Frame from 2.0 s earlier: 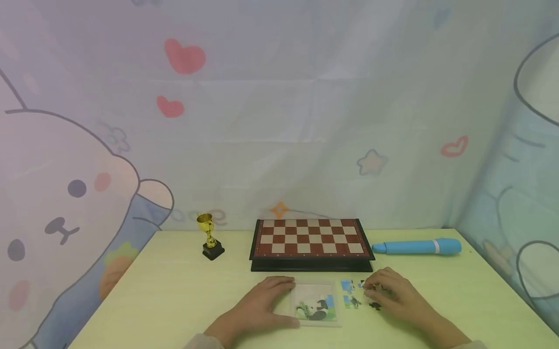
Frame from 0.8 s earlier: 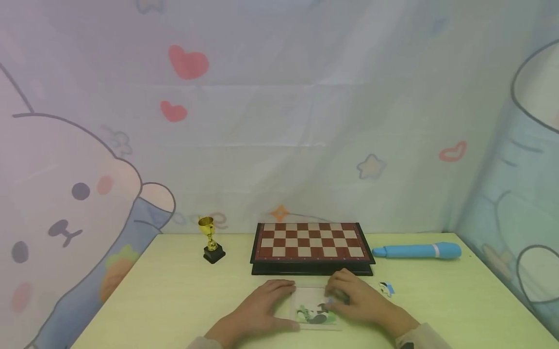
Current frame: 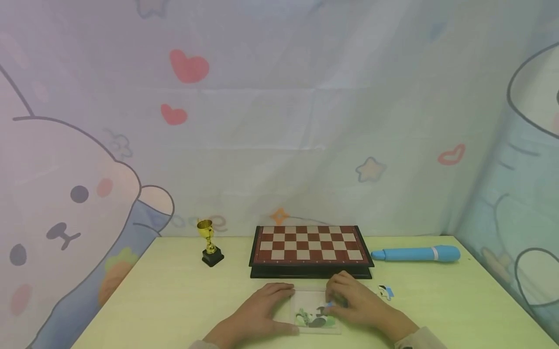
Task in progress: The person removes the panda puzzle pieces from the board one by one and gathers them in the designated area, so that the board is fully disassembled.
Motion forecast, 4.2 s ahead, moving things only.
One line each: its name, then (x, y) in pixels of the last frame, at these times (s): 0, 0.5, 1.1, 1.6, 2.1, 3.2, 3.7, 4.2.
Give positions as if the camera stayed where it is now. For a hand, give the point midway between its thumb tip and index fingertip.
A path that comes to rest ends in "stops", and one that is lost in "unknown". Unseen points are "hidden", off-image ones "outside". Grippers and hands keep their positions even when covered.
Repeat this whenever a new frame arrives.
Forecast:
blue and black puzzle piece: (328, 307) (326, 306) (327, 307) (327, 307) (325, 308) (326, 306) (352, 293) (399, 302)
right hand: (321, 298) (319, 296) (318, 301) (317, 302) (317, 302) (316, 301) (340, 290) (384, 295)

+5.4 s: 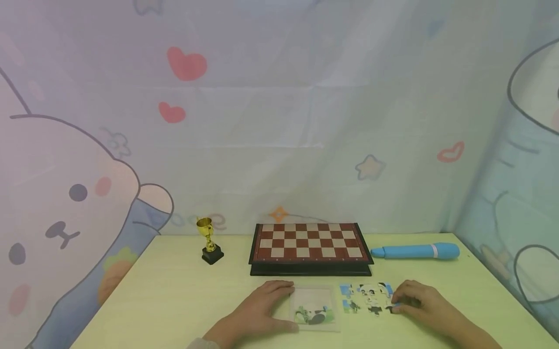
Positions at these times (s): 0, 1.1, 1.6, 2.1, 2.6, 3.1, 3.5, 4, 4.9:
green foliage corner puzzle piece: (301, 315) (301, 315) (302, 314) (301, 311) (300, 309) (300, 307) (300, 306) (315, 299) (353, 324)
right hand: (384, 298) (307, 297) (294, 301) (293, 302) (294, 299) (294, 299) (295, 298) (309, 285) (343, 310)

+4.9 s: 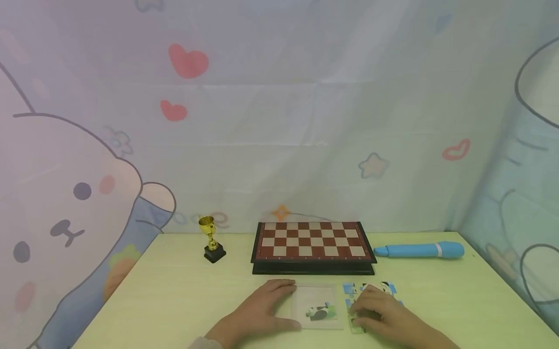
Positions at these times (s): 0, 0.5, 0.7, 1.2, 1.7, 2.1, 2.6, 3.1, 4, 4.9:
black and white panda body puzzle piece: (317, 314) (317, 314) (317, 314) (317, 314) (317, 311) (316, 312) (315, 309) (316, 310) (315, 309) (374, 311)
right hand: (346, 309) (346, 311) (346, 311) (319, 309) (307, 304) (308, 303) (306, 302) (306, 304) (307, 301) (361, 299)

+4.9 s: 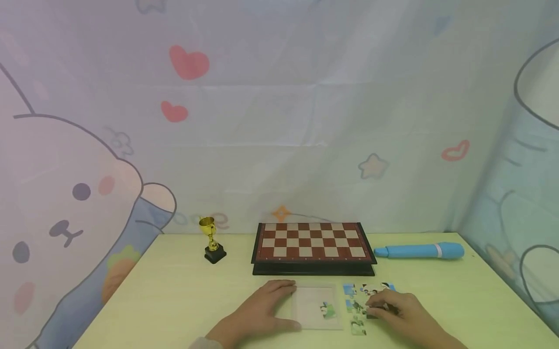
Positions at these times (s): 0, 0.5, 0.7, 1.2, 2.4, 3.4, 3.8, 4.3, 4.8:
black and white panda body puzzle piece: (374, 311) (381, 325) (381, 326) (381, 326) hidden hidden hidden hidden hidden
right hand: (361, 300) (369, 312) (370, 312) (370, 313) (349, 302) (317, 301) stops

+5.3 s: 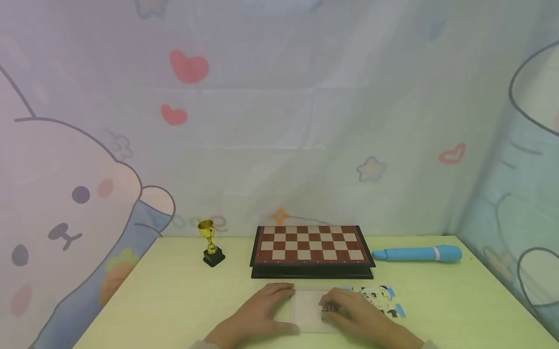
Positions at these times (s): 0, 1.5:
green corner puzzle piece with panda paw: (330, 308) (408, 331)
right hand: (318, 302) (394, 315)

